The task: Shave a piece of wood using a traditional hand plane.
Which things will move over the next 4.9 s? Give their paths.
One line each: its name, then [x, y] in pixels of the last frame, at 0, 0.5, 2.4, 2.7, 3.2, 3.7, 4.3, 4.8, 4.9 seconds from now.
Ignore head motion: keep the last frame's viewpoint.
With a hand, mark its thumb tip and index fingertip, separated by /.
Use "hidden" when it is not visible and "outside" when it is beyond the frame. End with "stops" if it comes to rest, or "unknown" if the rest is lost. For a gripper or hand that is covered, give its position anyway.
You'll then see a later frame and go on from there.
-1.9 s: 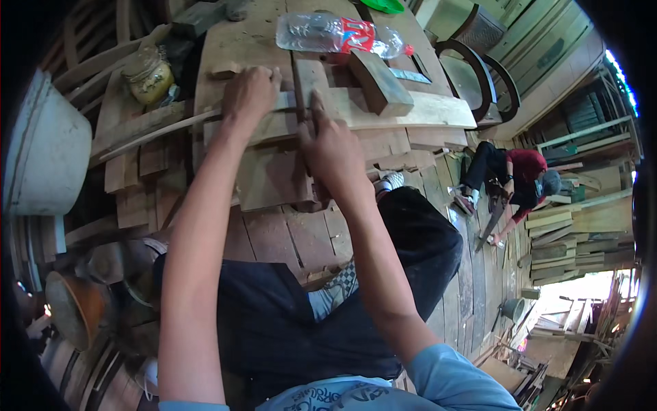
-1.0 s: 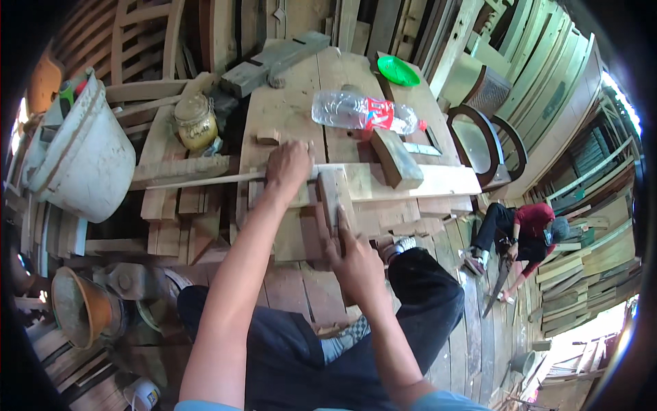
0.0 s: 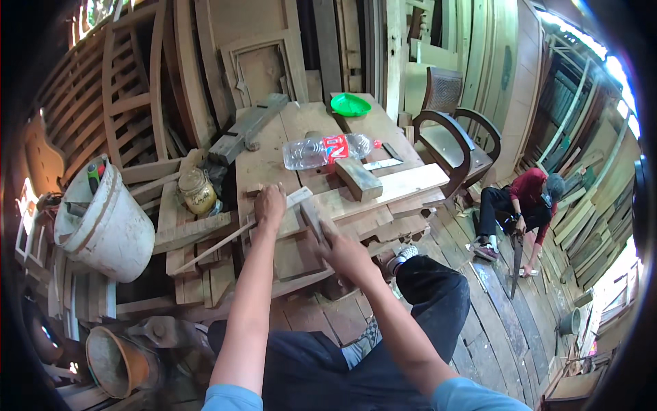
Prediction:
long wooden sanding block: [319, 234] [425, 312] [316, 221] [313, 218] [313, 213] [303, 225] [301, 250] [314, 222] [302, 241]
thin wooden stick with flat paddle end: [244, 228] [242, 223] [269, 221] [273, 221] [270, 221] [255, 231] [246, 260] [250, 248] [246, 248]
left hand: [279, 183]/[275, 195] [292, 195]/[282, 195] [269, 226]/[266, 208] [284, 244]/[263, 208] [282, 244]/[262, 207] [268, 241]/[247, 220] [241, 267]/[231, 277] [251, 246]/[235, 267] [248, 247]/[228, 270]
right hand: [318, 247]/[324, 220] [425, 316]/[424, 296] [319, 247]/[315, 218] [313, 242]/[313, 218] [313, 235]/[307, 208] [310, 246]/[305, 220] [316, 265]/[305, 238] [317, 251]/[310, 220] [315, 263]/[305, 232]

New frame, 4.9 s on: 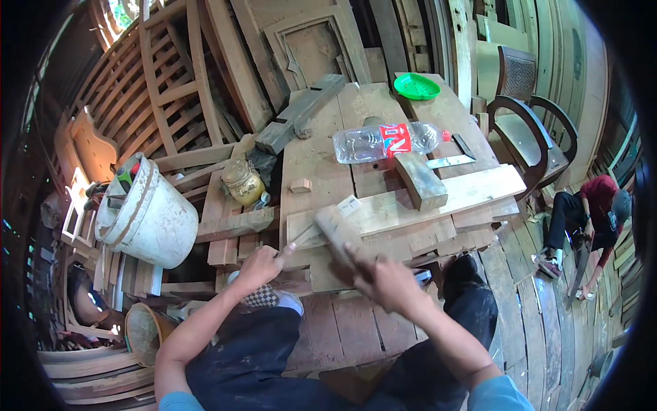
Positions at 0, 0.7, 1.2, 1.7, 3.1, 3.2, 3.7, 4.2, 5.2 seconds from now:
long wooden sanding block: [349, 250] [340, 260] [364, 231] [341, 267] [355, 240] [349, 254] [334, 268] [316, 262] [334, 266]
thin wooden stick with flat paddle end: [291, 247] [285, 255] [288, 261] [282, 269] [279, 271] [279, 272] [277, 273] [252, 263] [268, 263]
left hand: [292, 246]/[270, 267] [287, 253]/[267, 273] [284, 262]/[266, 285] [283, 268]/[266, 288] [280, 270]/[262, 291] [282, 268]/[265, 289] [280, 270]/[261, 292] [256, 267]/[251, 275] [268, 268]/[249, 286]
right hand: [360, 276]/[353, 240] [351, 283]/[356, 260] [358, 265]/[366, 256] [354, 283]/[363, 270] [357, 279]/[362, 268] [355, 289]/[359, 275] [354, 287]/[358, 273] [331, 291]/[338, 286] [342, 303]/[337, 279]

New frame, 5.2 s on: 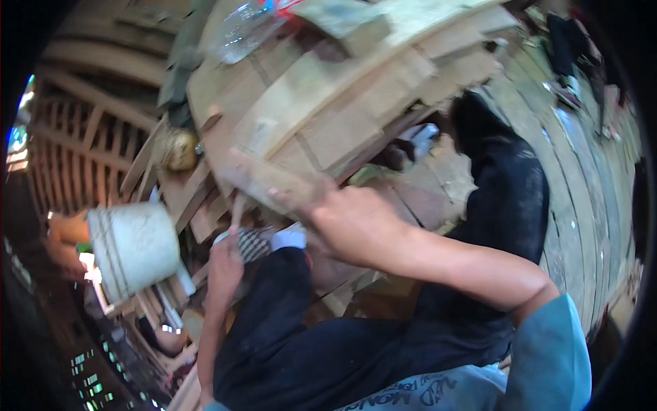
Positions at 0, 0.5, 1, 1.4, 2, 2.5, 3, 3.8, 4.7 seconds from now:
long wooden sanding block: [287, 192] [295, 193] [295, 193] [291, 188] [293, 189] [299, 153] [293, 217] [301, 158] [288, 218]
thin wooden stick with flat paddle end: [236, 218] [248, 215] [243, 218] [247, 221] [254, 220] [252, 220] [256, 220] [254, 220] [258, 225]
left hand: [234, 226]/[235, 250] [242, 226]/[241, 249] [238, 226]/[241, 249] [241, 226]/[245, 251] [247, 230]/[253, 250] [247, 231]/[252, 246] [252, 228]/[255, 241] [250, 228]/[252, 245] [254, 227]/[257, 242]
right hand: [320, 231]/[298, 205] [324, 231]/[293, 192] [319, 232]/[285, 189] [331, 221]/[290, 182] [329, 229]/[295, 195] [327, 205]/[311, 170] [330, 230]/[303, 198] [327, 207]/[311, 164] [324, 238]/[304, 206]

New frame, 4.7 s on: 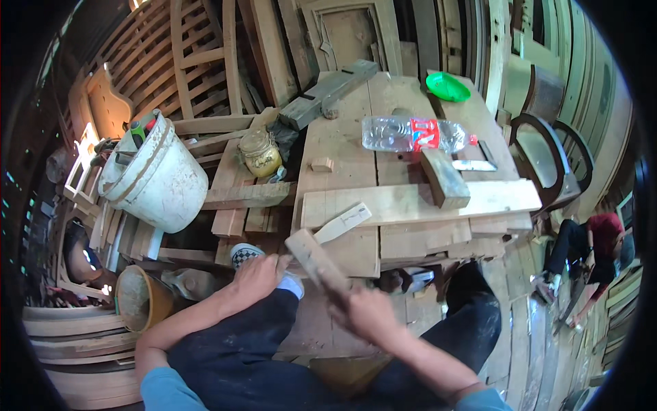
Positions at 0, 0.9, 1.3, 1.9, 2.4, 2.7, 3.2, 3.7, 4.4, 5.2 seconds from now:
long wooden sanding block: [324, 269] [353, 248] [326, 273] [359, 245] [342, 260] [336, 270] [380, 237] [337, 270] stops
right hand: [341, 298]/[341, 269] [356, 287]/[359, 256] [344, 297]/[358, 278] [356, 279]/[369, 261] [353, 288]/[358, 255] [350, 296]/[355, 269] [375, 274]/[378, 239] [355, 298]/[353, 260] [349, 302]/[347, 268] [357, 298]/[350, 262]

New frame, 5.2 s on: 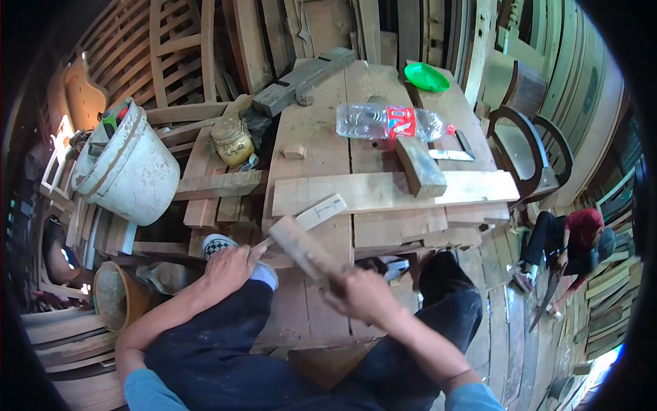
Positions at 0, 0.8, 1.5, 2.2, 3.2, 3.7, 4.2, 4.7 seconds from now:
long wooden sanding block: [313, 259] [346, 228] [339, 229] [332, 238] [309, 267] [351, 219] [324, 250] [338, 236]
right hand: [333, 287]/[325, 251] [344, 272]/[347, 231] [337, 274]/[338, 230] [341, 275]/[338, 236] [333, 285]/[331, 251] [349, 259]/[349, 221] [340, 280]/[331, 240] [348, 267]/[336, 230]

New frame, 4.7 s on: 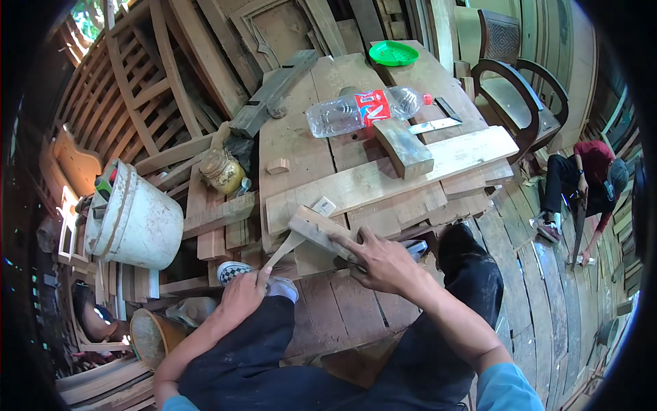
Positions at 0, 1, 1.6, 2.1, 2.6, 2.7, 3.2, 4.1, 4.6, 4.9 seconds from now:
long wooden sanding block: [335, 238] [331, 250] [345, 231] [320, 262] [337, 237] [345, 232] [326, 258] [342, 226] [335, 249] [340, 230]
right hand: [353, 266]/[331, 234] [342, 279]/[329, 241] [344, 265]/[337, 226] [338, 286]/[322, 246] [344, 269]/[335, 226] [345, 266]/[339, 222] [342, 283]/[326, 241] [350, 261]/[340, 217] [345, 276]/[332, 233] [345, 266]/[333, 222]

